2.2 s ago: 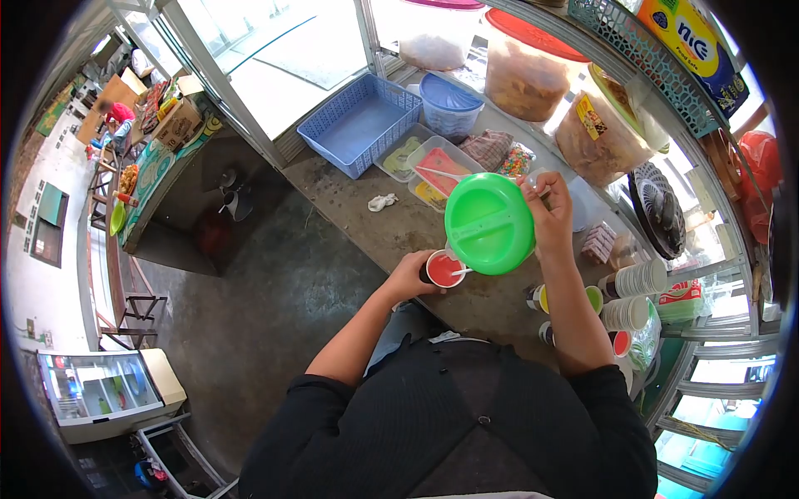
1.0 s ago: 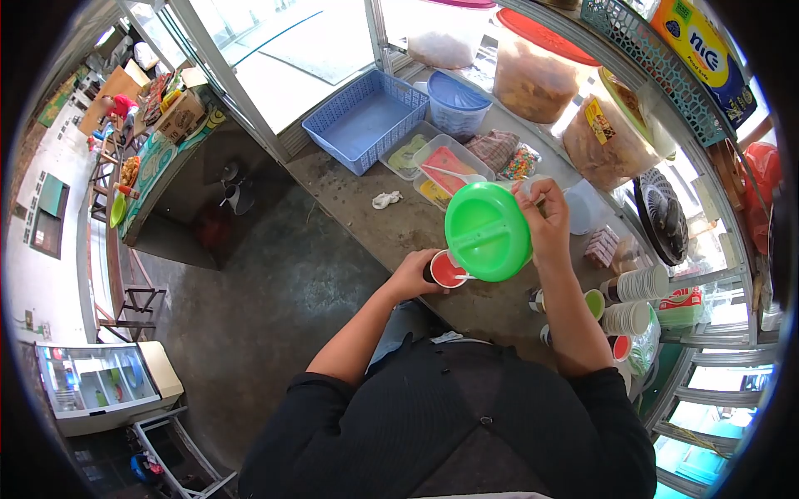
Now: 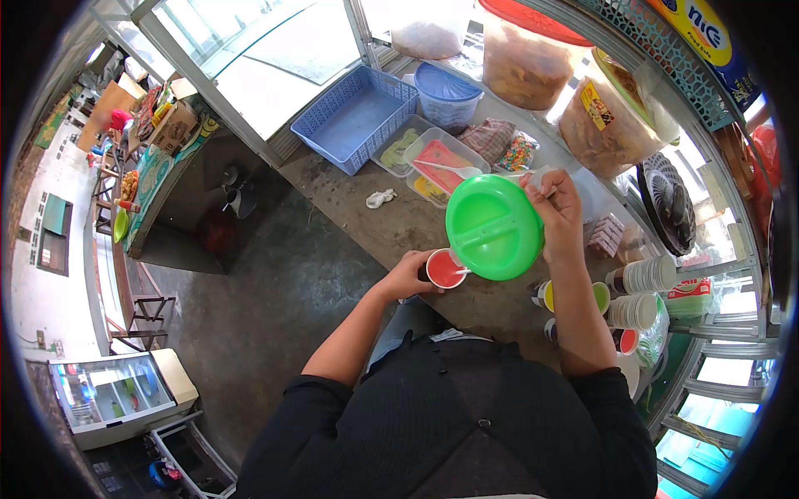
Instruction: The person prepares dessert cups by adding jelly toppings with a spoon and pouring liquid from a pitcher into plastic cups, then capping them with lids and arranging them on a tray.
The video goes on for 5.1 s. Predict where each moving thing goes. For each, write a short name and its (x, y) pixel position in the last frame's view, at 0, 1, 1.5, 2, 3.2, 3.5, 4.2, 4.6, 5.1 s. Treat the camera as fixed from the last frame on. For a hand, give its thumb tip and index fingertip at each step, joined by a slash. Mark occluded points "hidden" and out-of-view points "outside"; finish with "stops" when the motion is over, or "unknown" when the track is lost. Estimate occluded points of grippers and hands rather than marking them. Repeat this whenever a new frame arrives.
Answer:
clear pitcher with green lid: (496, 228) (567, 198) stops
paper cup of red jelly: (446, 268) (452, 265) (453, 266) (446, 258) (411, 231) (411, 232) (414, 233) (444, 249) (496, 298)
white plastic spoon: (471, 269) (476, 262) (477, 262) (471, 253) (421, 220) (409, 241) (421, 225) (449, 253) (507, 305)
right hand: (529, 189)/(542, 192) (624, 177)/(633, 184) (621, 171)/(627, 180) (624, 216)/(631, 215) (425, 224)/(426, 220) (406, 244)/(411, 243) (416, 229)/(422, 225) (445, 256)/(446, 253) (508, 305)/(507, 302)

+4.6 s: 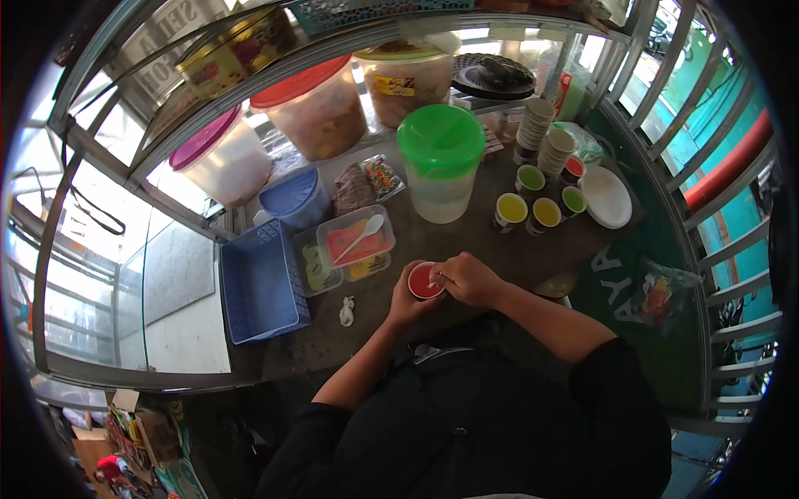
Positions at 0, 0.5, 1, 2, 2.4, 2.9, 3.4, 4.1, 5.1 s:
paper cup of red jelly: (424, 282) (487, 260) (540, 249) (591, 234) (596, 233) (601, 223) (600, 216) (590, 242) (448, 284)
white plastic spoon: (433, 277) (500, 252) (553, 239) (600, 217) (613, 229) (618, 219) (616, 208) (609, 238) (486, 262)
stack of white plates: (605, 197) (605, 197) (605, 197) (605, 197) (595, 201) (615, 192) (621, 187) stops
left hand: (444, 295)/(423, 261) (504, 276)/(485, 242) (556, 261)/(536, 233) (601, 249)/(587, 219) (606, 249)/(592, 220) (612, 238)/(596, 209) (612, 231)/(597, 204) (601, 256)/(589, 227) (474, 289)/(434, 268)
right hand: (435, 282)/(432, 280) (500, 251)/(497, 251) (557, 244)/(552, 242) (625, 201)/(625, 197) (621, 211)/(628, 202) (633, 209)/(631, 208) (613, 217)/(608, 208) (609, 244)/(604, 243) (517, 242)/(507, 246)

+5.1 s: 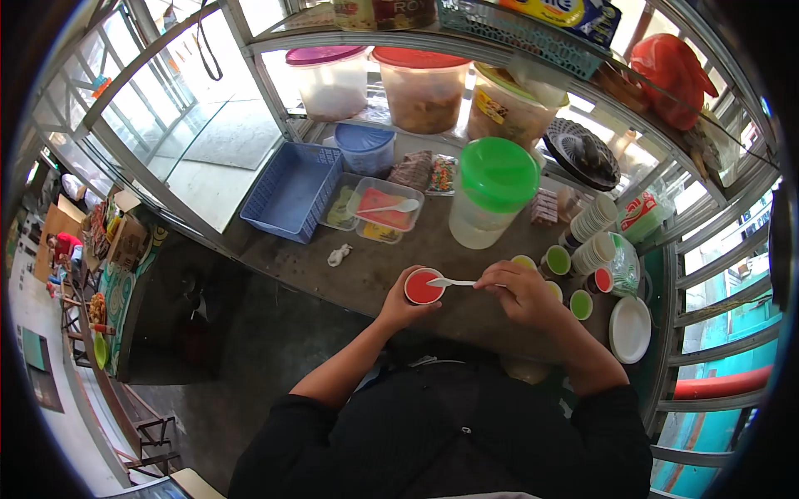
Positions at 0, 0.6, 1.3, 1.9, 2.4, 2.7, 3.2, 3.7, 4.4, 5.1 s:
paper cup of red jelly: (423, 287) (385, 257) (387, 252) (432, 272) (462, 285) (467, 284) (463, 270) (393, 244) (248, 205) (265, 185)
white plastic spoon: (453, 283) (520, 170) (512, 162) stops
paper cup of red jelly: (601, 281) (601, 281) (601, 281) (601, 281) (601, 281) (603, 281) (629, 278) (632, 232) (320, 154) (282, 149)
left hand: (440, 306)/(423, 268) (392, 279)/(391, 239) (391, 273)/(393, 233) (436, 294)/(436, 257) (474, 302)/(460, 268) (483, 299)/(463, 266) (483, 285)/(456, 251) (419, 256)/(387, 224) (263, 214)/(246, 192) (273, 193)/(264, 176)
right hand: (492, 288)/(480, 285) (546, 201)/(543, 194) (550, 248)/(561, 242) (590, 335)/(595, 333) (587, 290)/(603, 277) (584, 283)/(601, 273) (612, 282)/(626, 271) (609, 254)/(623, 225) (319, 182)/(332, 153) (278, 162)/(291, 144)

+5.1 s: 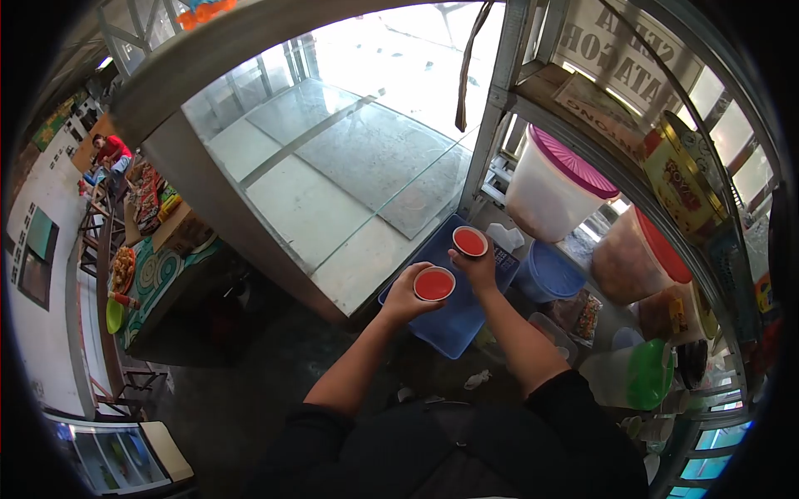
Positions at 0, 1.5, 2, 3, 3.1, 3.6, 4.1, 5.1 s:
paper cup of red jelly: (433, 284) (434, 279) (435, 280) (479, 271) (478, 271) (478, 266) (482, 259) (483, 257)
left hand: (445, 304)/(431, 267) (435, 301)/(428, 260) (447, 294)/(426, 260) (488, 287)/(464, 259) (485, 291)/(459, 265) (475, 280)/(456, 268) (474, 271)/(459, 268) (457, 326)/(452, 308)
right hand: (451, 251)/(472, 233) (451, 252)/(466, 237) (463, 271)/(472, 252) (527, 327)/(534, 306) (526, 324)/(532, 303) (529, 327)/(533, 307) (532, 329)/(535, 309) (511, 337)/(509, 318)

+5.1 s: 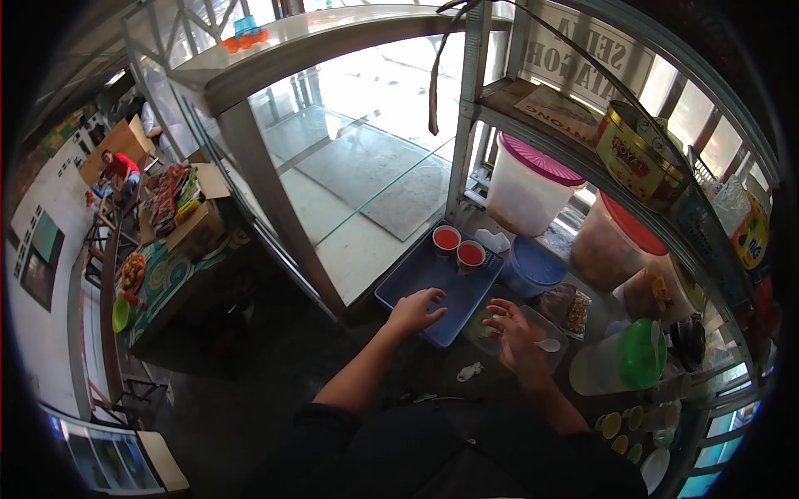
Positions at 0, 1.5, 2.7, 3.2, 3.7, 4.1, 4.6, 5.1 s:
paper cup of yellow jelly: (608, 425) (608, 425) (597, 428) (541, 393) (451, 296) (434, 265) stops
paper cup of yellow jelly: (618, 445) (618, 445) (610, 447) (576, 430) (511, 348) (456, 281) stops
left hand: (446, 313)/(441, 298) (589, 444)/(594, 411) (589, 441)/(607, 421) (539, 415)/(552, 385) (454, 321)/(461, 287) (434, 282)/(438, 255) (432, 272)/(441, 252) (433, 275)/(441, 243)
right hand: (495, 317)/(493, 302) (661, 451)/(664, 441) (606, 453)/(612, 437) (578, 440)/(572, 424) (518, 364)/(505, 341) (461, 297)/(448, 273) (455, 297)/(446, 271) (451, 296)/(460, 262)

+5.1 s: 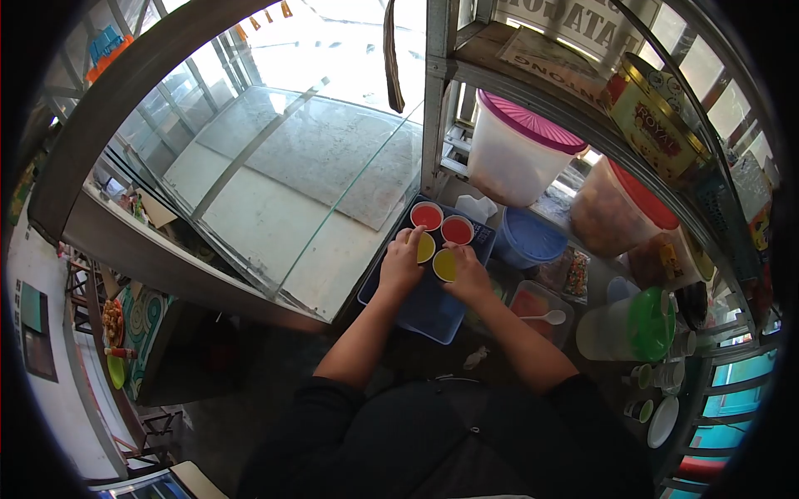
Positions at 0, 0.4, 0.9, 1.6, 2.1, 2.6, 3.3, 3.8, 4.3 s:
paper cup of green jelly: (640, 410) (640, 410) (640, 410) (640, 410) (640, 410) (640, 410) (642, 410) (618, 407) (526, 380)
left hand: (419, 265)/(422, 227) (415, 264)/(421, 226) (414, 264)/(419, 226) (412, 285)/(406, 253) (518, 353)/(526, 347) (593, 407)/(599, 404) (602, 414)/(608, 411) (575, 416)/(585, 403) (524, 387)/(516, 357)
right hand: (443, 285)/(447, 246) (444, 279)/(452, 244) (451, 277)/(457, 249) (462, 299)/(480, 275) (547, 385)/(557, 377) (623, 423)/(633, 427) (634, 407)/(646, 405) (606, 413)/(624, 397) (509, 398)/(532, 361)

